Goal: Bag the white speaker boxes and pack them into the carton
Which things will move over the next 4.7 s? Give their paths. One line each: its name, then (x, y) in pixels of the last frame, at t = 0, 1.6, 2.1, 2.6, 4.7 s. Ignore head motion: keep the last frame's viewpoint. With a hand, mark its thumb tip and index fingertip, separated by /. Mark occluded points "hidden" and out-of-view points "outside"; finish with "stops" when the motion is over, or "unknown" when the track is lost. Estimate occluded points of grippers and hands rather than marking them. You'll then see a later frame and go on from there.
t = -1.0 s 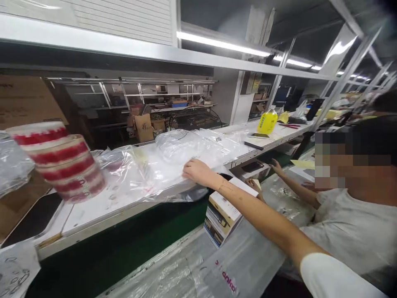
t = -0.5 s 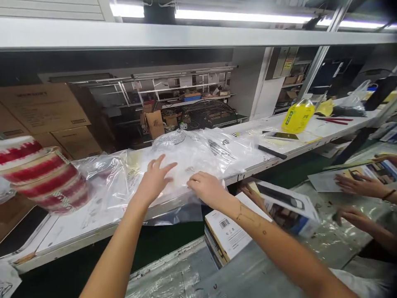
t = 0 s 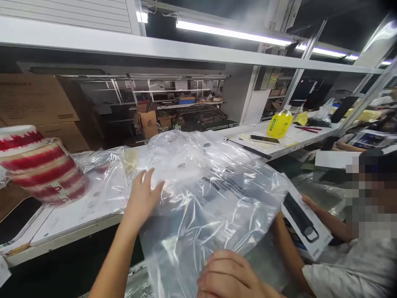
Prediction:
clear plastic bag: (208, 219) outside (265, 291) (250, 260) outside
right hand: (190, 274)/(189, 252) (270, 230)/(279, 228) (257, 208)/(258, 208) (237, 218)/(234, 221) outside

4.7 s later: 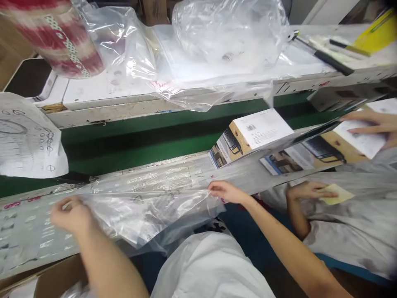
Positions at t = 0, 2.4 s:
clear plastic bag: (146, 215) (283, 194)
left hand: (98, 194)/(98, 197) (267, 172)/(257, 173)
right hand: (208, 196)/(209, 197) (331, 175)/(321, 175)

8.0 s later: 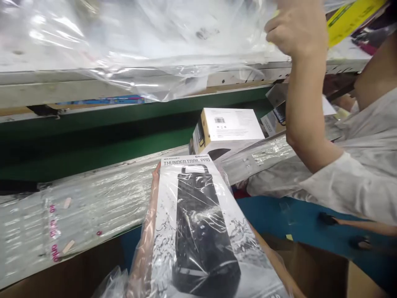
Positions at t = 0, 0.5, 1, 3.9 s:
white speaker box: hidden (35, 283) (31, 229) (67, 197)
clear plastic bag: hidden (51, 284) (42, 239) (69, 203)

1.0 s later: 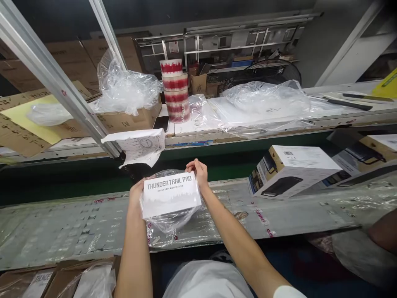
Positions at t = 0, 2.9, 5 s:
white speaker box: (172, 197) (188, 185) (188, 185)
white speaker box: (292, 171) (292, 171) (274, 167)
clear plastic bag: (172, 207) (185, 190) (185, 190)
clear plastic bag: hidden (301, 236) (296, 167)
right hand: (195, 156)/(187, 165) (378, 231)/(363, 233) (308, 132)/(307, 140)

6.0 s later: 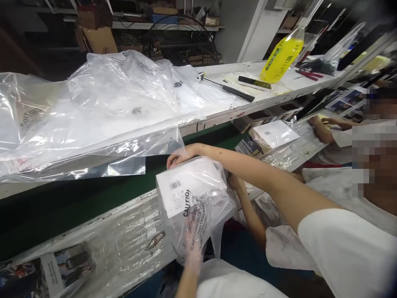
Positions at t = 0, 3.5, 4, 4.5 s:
white speaker box: (192, 195) hidden hidden (196, 222)
clear plastic bag: (197, 207) hidden hidden (200, 217)

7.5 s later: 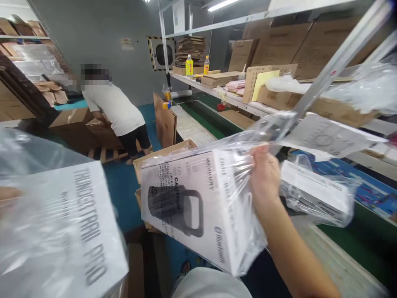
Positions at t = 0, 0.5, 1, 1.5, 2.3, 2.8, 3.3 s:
white speaker box: hidden hidden (162, 157) (156, 204) (157, 193) (157, 186) (157, 198)
clear plastic bag: hidden hidden (159, 158) (156, 204) (157, 193) (157, 186) (157, 198)
bagged white speaker box: (198, 203) (197, 181) (195, 170) (192, 186) (166, 206) (175, 198) (174, 206)
right hand: (269, 144)/(254, 164) (207, 140)/(212, 152) (184, 134)/(194, 142) (177, 139)/(187, 152) (150, 168)/(157, 174) (191, 185)/(189, 185) (182, 189)/(185, 192)

